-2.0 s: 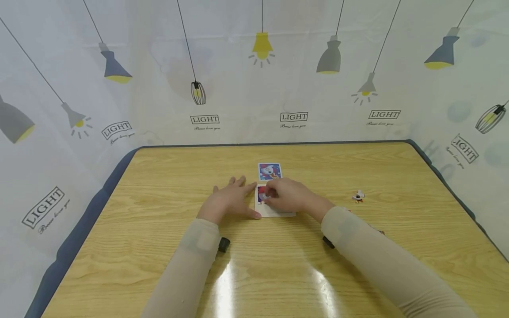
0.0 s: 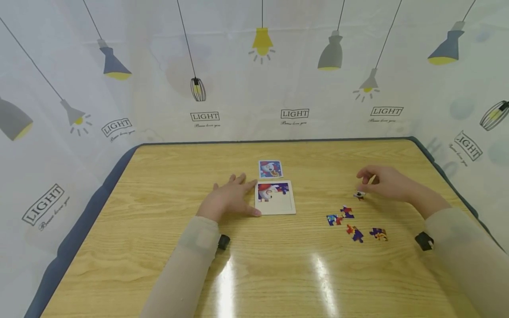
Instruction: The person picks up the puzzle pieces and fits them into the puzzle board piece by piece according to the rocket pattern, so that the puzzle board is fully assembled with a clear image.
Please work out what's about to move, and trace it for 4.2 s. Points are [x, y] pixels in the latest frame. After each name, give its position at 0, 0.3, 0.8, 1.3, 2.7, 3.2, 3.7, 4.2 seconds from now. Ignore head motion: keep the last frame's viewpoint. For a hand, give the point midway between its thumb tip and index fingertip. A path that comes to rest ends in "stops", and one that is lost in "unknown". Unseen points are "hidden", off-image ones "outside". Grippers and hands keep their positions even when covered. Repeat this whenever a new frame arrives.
white puzzle piece with black spot: [360, 194] [360, 193] [359, 194] [360, 193] [362, 187] [333, 176] [300, 168] [279, 171]
right hand: [351, 183] [354, 190] [353, 192] [353, 193] [355, 188] [328, 176] [297, 170] [278, 174]

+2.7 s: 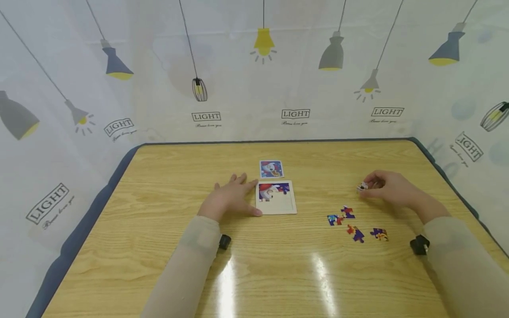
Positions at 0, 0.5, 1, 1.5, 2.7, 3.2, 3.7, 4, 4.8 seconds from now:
white puzzle piece with black spot: [363, 187] [334, 176] [300, 168] [280, 171] [274, 193] stops
right hand: [355, 188] [329, 176] [298, 170] [279, 174] [273, 195] stops

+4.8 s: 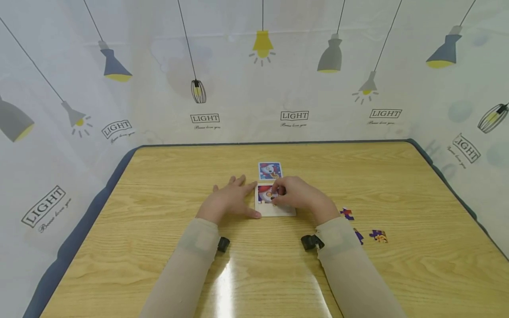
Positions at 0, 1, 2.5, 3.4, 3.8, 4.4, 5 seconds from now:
yellow and purple patterned puzzle piece: [378, 236] hidden [379, 236] [371, 223] stops
right hand: [272, 196] [301, 192] [363, 221] [360, 213] [342, 212] [343, 207] [345, 207]

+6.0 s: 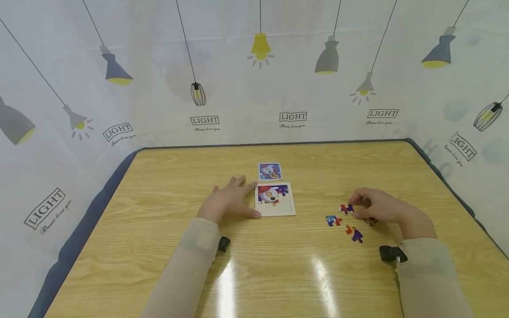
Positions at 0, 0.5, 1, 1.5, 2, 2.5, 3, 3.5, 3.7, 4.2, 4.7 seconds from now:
red and purple puzzle piece: [347, 208] [344, 200] [312, 185] [287, 193] [284, 195] stops
right hand: [346, 206] [343, 199] [313, 185] [288, 191] [287, 194] [282, 196] [280, 196] [280, 196] [283, 191] [316, 188] [334, 205]

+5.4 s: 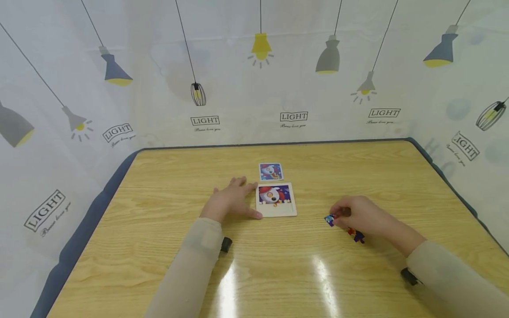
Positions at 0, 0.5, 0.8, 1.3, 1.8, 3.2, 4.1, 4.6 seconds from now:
blue and red puzzle piece: [331, 219] [323, 216] [323, 216] [322, 216] [312, 206] [265, 204] stops
right hand: [328, 215] [317, 208] [317, 213] [317, 214] [306, 204] [264, 205] stops

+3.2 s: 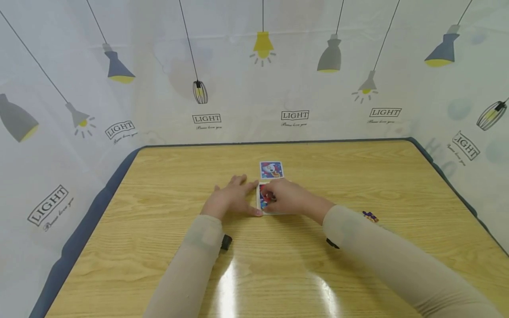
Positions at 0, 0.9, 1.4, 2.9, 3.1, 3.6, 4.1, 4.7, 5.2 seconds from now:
purple puzzle piece with orange end: [356, 233] [356, 233] [356, 233] [356, 233] [356, 233] [356, 233] [350, 229] [351, 228] [341, 228]
right hand: [265, 203] [264, 202] [265, 204] [334, 196] [344, 197] [345, 221] [346, 227] [349, 223] [339, 228]

